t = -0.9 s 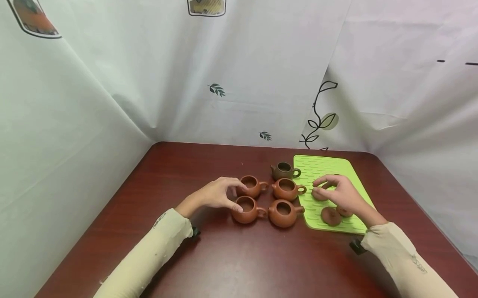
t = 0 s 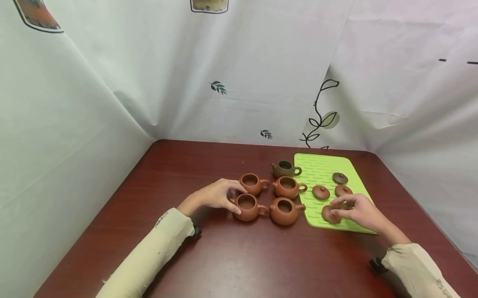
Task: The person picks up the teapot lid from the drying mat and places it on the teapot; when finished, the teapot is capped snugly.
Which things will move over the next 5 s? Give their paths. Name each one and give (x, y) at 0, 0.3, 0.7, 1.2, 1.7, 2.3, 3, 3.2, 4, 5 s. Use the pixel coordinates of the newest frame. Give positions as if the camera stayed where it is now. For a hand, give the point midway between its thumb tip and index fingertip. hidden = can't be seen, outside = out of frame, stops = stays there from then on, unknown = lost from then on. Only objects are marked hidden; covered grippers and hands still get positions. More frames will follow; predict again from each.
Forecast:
reddish-brown clay teapot lid: (331, 214) (331, 215) (331, 215) (329, 210) (321, 203) (294, 202) (266, 198) (260, 197) (247, 199) (245, 201)
right hand: (330, 211) (331, 216) (332, 216) (330, 210) (322, 202) (296, 203) (267, 198) (261, 198) (247, 199) (243, 200)

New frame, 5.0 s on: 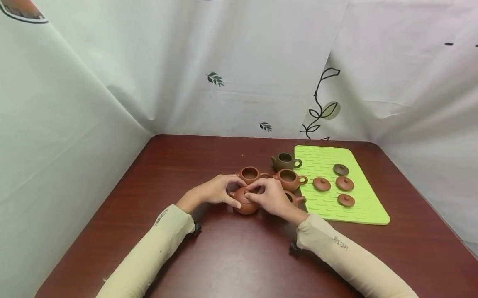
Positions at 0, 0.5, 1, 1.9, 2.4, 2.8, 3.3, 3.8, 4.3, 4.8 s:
left hand: (241, 199) (241, 199) (245, 193) (272, 197) (281, 201) stops
right hand: (242, 194) (245, 194) (264, 194) (304, 197) (322, 196) (335, 195) (344, 195) (345, 199) stops

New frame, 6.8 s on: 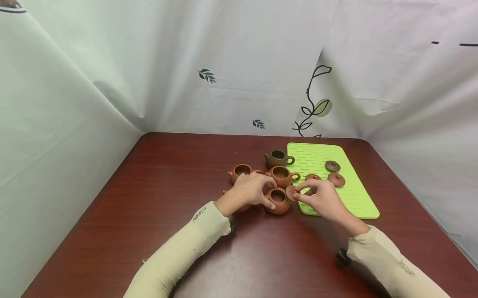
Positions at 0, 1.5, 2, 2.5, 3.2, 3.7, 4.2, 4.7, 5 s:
reddish-brown clay teapot lid: (292, 193) (278, 195) stops
left hand: (274, 200) (273, 200) (273, 200) (274, 198) (257, 173) (241, 168) (238, 170) stops
right hand: (293, 196) (278, 195) (277, 195) (278, 195) (299, 177) (307, 178) (310, 177) stops

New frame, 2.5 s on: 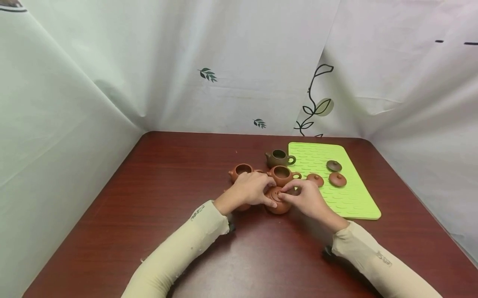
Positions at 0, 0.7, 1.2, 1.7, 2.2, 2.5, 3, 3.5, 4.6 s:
reddish-brown clay teapot lid: (315, 180) (315, 180) (315, 180) (315, 180) (315, 180) (314, 180) (314, 180) (314, 180) (304, 174)
left hand: (274, 198) (258, 172) (242, 168) (239, 170) stops
right hand: (278, 195) (300, 177) (308, 178) (311, 177) (312, 177) (314, 179) (314, 178) (315, 178) (305, 172)

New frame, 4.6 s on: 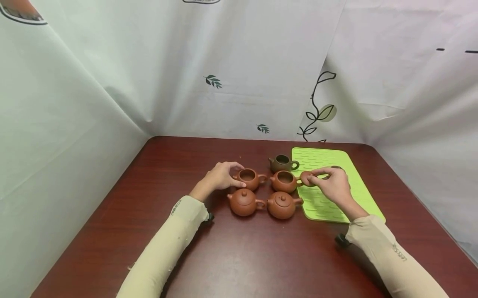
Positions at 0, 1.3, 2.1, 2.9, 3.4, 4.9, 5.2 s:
reddish-brown clay teapot lid: (308, 179) (285, 177) (276, 176) (269, 174) (265, 175) (255, 174) (254, 174)
right hand: (308, 176) (286, 176) (277, 176) (268, 174) (263, 174) (255, 172) (254, 172)

